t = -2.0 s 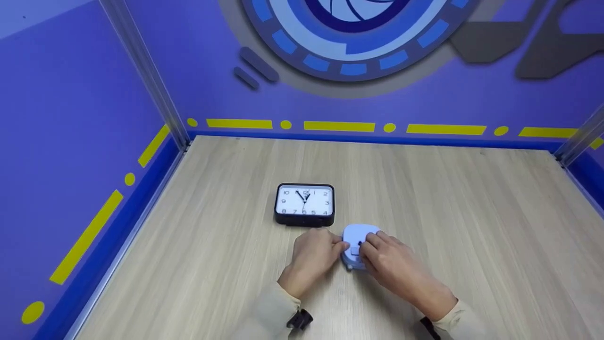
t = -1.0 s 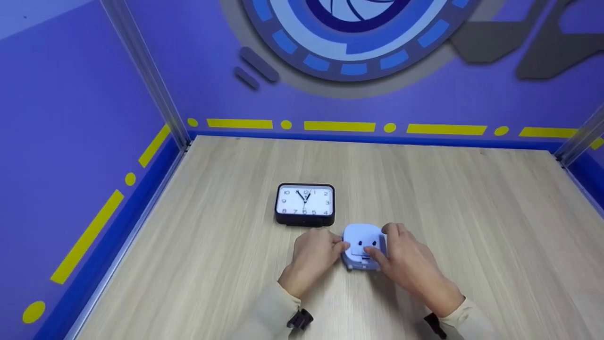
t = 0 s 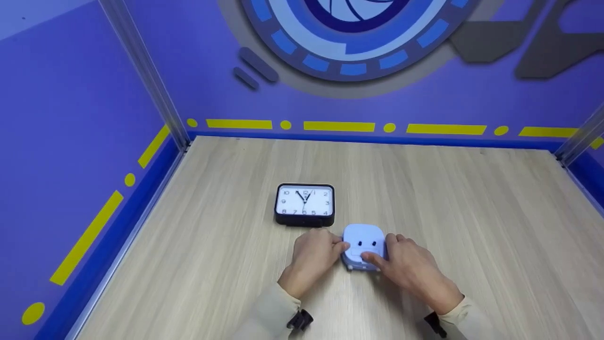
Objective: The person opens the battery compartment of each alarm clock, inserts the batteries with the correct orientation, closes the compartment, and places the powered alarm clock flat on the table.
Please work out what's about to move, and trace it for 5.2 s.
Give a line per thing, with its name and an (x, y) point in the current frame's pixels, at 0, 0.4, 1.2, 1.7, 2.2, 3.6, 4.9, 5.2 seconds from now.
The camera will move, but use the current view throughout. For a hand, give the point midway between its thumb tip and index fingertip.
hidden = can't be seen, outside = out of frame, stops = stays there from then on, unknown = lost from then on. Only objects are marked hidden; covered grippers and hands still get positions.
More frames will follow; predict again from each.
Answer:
left hand: (350, 248) (350, 249) (350, 247) (351, 246) (347, 248) (352, 242) (360, 234) (360, 237)

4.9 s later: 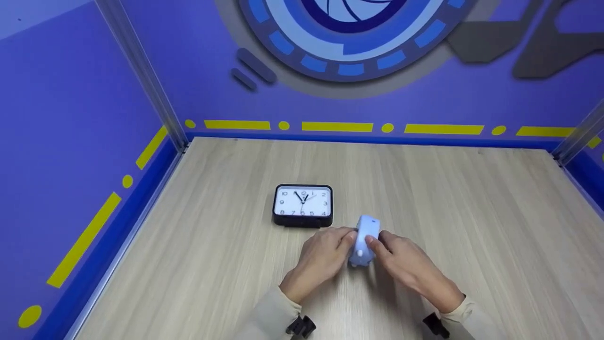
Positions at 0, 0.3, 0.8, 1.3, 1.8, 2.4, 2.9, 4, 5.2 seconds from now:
light blue alarm clock: (365, 240) (366, 239) (368, 240) (371, 240) (371, 243) (369, 243) (370, 243) (369, 245) (379, 231)
left hand: (358, 235) (358, 238) (360, 242) (362, 247) (358, 248) (358, 248) (358, 250) (353, 250) (364, 243)
right hand: (375, 246) (376, 246) (373, 244) (384, 245) (390, 248) (392, 254) (393, 255) (392, 257) (401, 241)

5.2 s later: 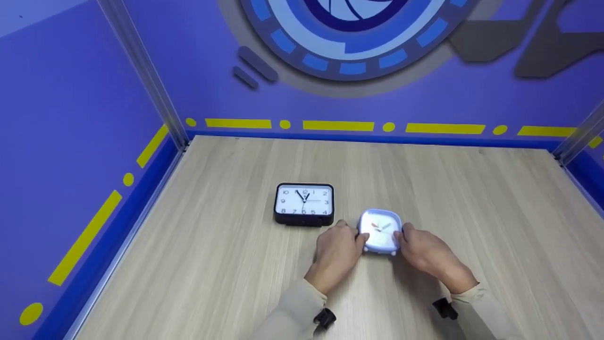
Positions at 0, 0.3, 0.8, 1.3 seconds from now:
light blue alarm clock: (380, 230) (383, 225) (386, 218) (387, 211)
left hand: (365, 242) (369, 236) (372, 231) (373, 221)
right hand: (402, 240) (406, 235) (408, 228) (409, 221)

